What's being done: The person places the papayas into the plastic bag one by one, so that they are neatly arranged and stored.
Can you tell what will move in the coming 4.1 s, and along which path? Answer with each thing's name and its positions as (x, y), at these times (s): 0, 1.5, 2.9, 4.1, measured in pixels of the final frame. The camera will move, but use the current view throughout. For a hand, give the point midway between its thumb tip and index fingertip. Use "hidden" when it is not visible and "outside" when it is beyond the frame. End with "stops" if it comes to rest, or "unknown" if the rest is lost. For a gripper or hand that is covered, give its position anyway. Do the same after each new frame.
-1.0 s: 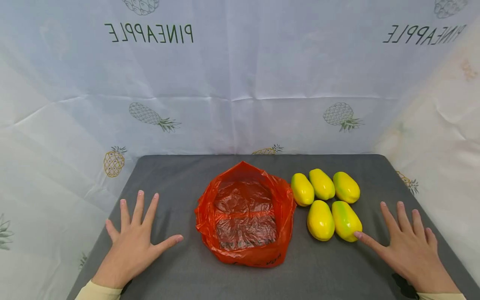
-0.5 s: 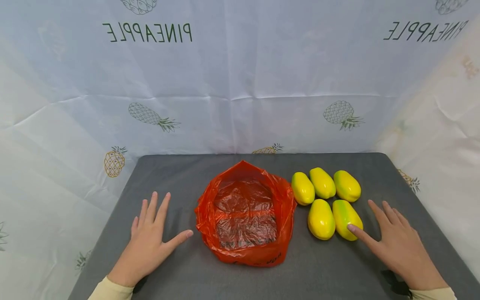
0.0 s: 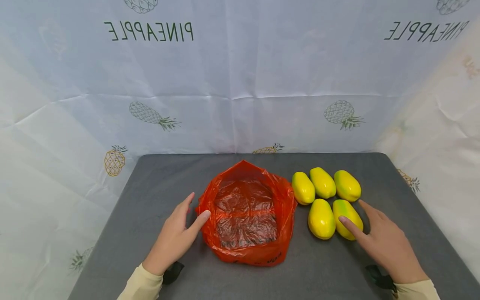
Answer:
yellow papaya: (348, 218) (352, 215) (262, 178) (229, 189)
right hand: (357, 212) (355, 209) (260, 176) (225, 190)

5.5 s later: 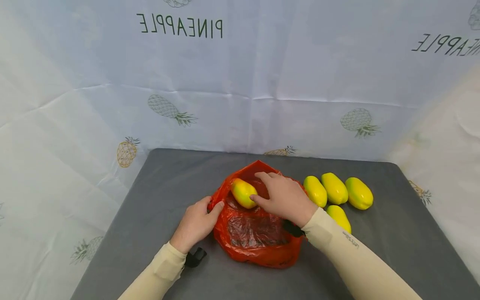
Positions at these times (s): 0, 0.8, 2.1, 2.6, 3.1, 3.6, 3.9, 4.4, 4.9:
yellow papaya: (339, 220) (339, 220) (338, 225) (339, 223) (328, 201) (294, 186) (282, 186) (268, 186) (263, 186)
right hand: (254, 188) (330, 217) (340, 224) (337, 222) (325, 200) (292, 187) (279, 187) (266, 187) (261, 188)

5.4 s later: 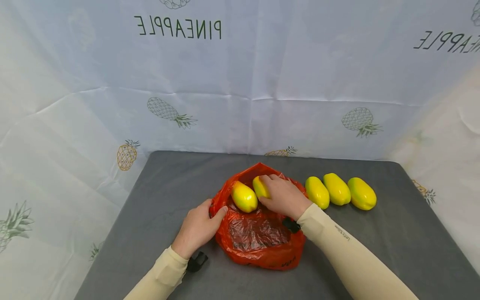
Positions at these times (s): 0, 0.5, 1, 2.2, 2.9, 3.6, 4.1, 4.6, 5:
yellow papaya: (262, 188) (261, 189) (261, 188) (272, 191) stops
yellow papaya: (361, 193) (361, 193) (361, 193) (361, 193) (361, 193) (363, 192) (363, 191) (368, 186) (362, 181)
right hand: (259, 190) (259, 191) (260, 191) (318, 180) (369, 183) (368, 187) (368, 188) (374, 182) (364, 177)

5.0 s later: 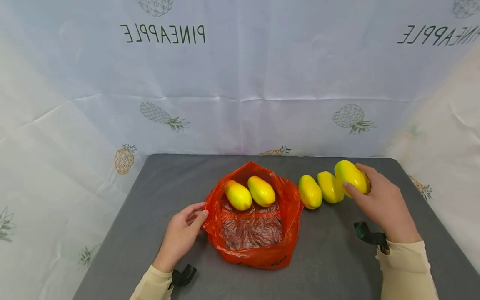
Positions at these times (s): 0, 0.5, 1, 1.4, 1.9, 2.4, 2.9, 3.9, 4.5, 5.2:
yellow papaya: (351, 178) (312, 185) (263, 199) (240, 215) (234, 225) (233, 226) (233, 229) (234, 230) (239, 232) (239, 232)
right hand: (353, 174) (313, 183) (261, 198) (239, 217) (231, 228) (230, 229) (230, 232) (231, 233) (240, 224) (288, 186)

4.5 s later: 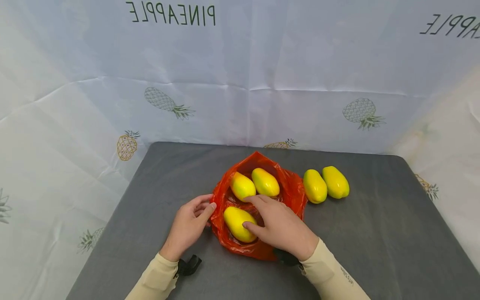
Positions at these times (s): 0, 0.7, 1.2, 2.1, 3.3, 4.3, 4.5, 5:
yellow papaya: (336, 182) (336, 182) (336, 182) (336, 182) (336, 181) (340, 177) (339, 174) (331, 171)
right hand: (244, 216) (294, 180) (332, 168) (340, 173) (341, 177) (345, 174) (344, 171) (334, 168)

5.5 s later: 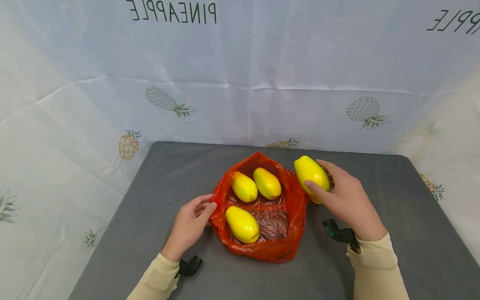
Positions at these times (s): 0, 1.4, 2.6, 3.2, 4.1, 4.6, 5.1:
yellow papaya: (311, 177) (259, 209) (266, 222) (265, 222) (271, 224) stops
yellow papaya: (316, 198) (316, 198) (316, 198) (316, 198) (316, 198) (317, 185) (318, 186)
right hand: (313, 173) (257, 208) (265, 223) (262, 221) (323, 172) (319, 179) (318, 180)

